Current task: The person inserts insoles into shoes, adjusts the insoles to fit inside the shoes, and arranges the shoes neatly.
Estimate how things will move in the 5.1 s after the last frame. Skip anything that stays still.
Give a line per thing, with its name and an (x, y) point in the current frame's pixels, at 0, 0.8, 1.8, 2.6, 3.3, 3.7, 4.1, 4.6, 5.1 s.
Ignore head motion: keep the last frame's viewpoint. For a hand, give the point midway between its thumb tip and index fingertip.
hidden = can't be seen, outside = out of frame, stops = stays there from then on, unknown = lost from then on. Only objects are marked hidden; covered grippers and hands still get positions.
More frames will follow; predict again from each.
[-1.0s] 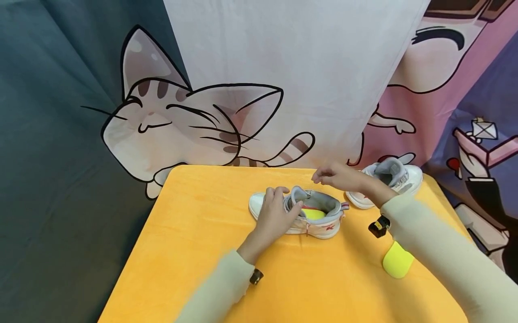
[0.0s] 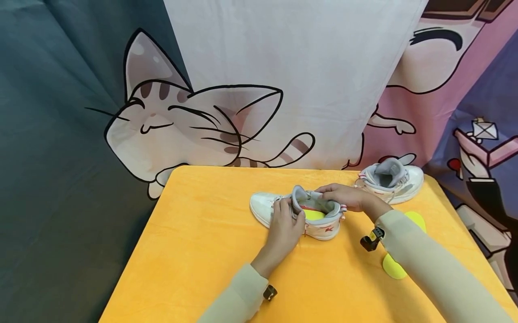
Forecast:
white and pink sneaker: (299, 215) (288, 207) (253, 191) (240, 193) stops
yellow insole: (313, 215) (289, 206) (250, 188) (236, 192) stops
left hand: (297, 207) (276, 192) (239, 172) (224, 173) (221, 175) (225, 174) (245, 187) (267, 208) (282, 225)
right hand: (316, 197) (302, 200) (260, 192) (245, 197) (261, 199) (286, 197) (314, 199) (344, 198) (371, 182)

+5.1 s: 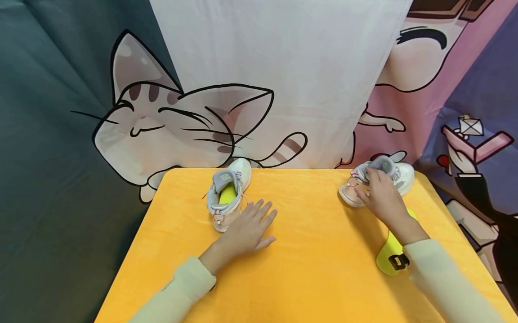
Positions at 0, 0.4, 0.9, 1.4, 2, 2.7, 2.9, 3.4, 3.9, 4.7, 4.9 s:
white and pink sneaker: (377, 181) (377, 181) (375, 180) (355, 190) (328, 197) (311, 206) (311, 206) (311, 207) (311, 206) (300, 210) (301, 210)
left hand: (276, 226) (283, 233) (282, 229) (282, 219) (285, 198) (298, 200) (299, 199) (299, 193) (302, 206) (293, 208) (292, 208)
right hand: (363, 180) (361, 185) (362, 187) (346, 198) (323, 216) (309, 229) (311, 228) (329, 199) (321, 204) (312, 204) (312, 204)

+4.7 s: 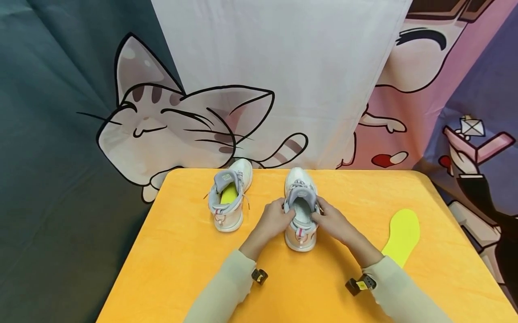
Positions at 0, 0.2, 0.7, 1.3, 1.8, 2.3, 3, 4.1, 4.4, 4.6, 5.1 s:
left hand: (293, 209) (293, 208) (302, 192) (308, 190) (303, 182) (302, 181) (300, 189) (292, 200) stops

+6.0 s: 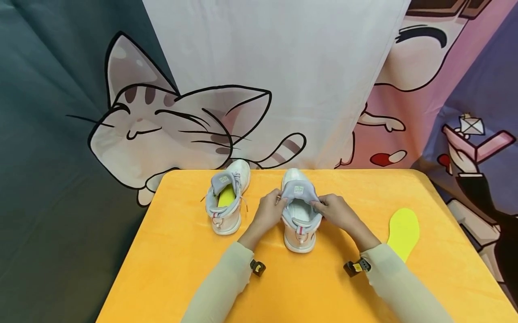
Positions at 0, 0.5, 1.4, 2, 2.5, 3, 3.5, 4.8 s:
left hand: (287, 198) (289, 201) (288, 203) (282, 208) (277, 217) (273, 223) (270, 230) (266, 229)
right hand: (313, 208) (312, 209) (311, 206) (335, 210) (364, 214) (400, 221) (415, 236) (411, 234)

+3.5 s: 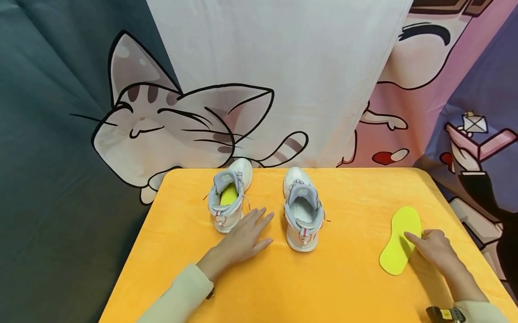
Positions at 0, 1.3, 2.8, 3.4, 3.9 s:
yellow insole: (401, 240) (400, 235) (351, 210) (324, 211) (317, 215)
left hand: (273, 228) (269, 227) (295, 203) (310, 201) (308, 204)
right hand: (417, 234) (414, 232) (357, 203) (331, 202) (324, 206)

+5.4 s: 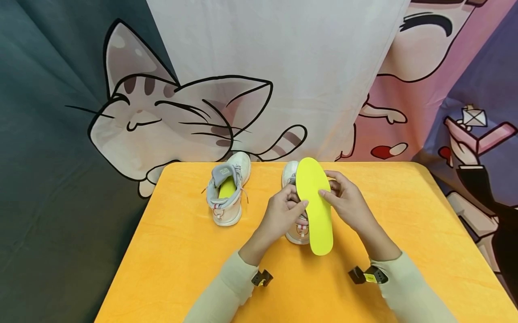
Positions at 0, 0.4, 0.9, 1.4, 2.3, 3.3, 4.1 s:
yellow insole: (316, 206) (316, 208) (316, 208) (311, 183) (335, 182) (360, 186) (360, 181)
left hand: (308, 200) (303, 180) (298, 171) (297, 177) (302, 179) (300, 181) (296, 184)
right hand: (321, 183) (319, 185) (315, 185) (310, 184) (337, 184) (349, 188) (337, 189)

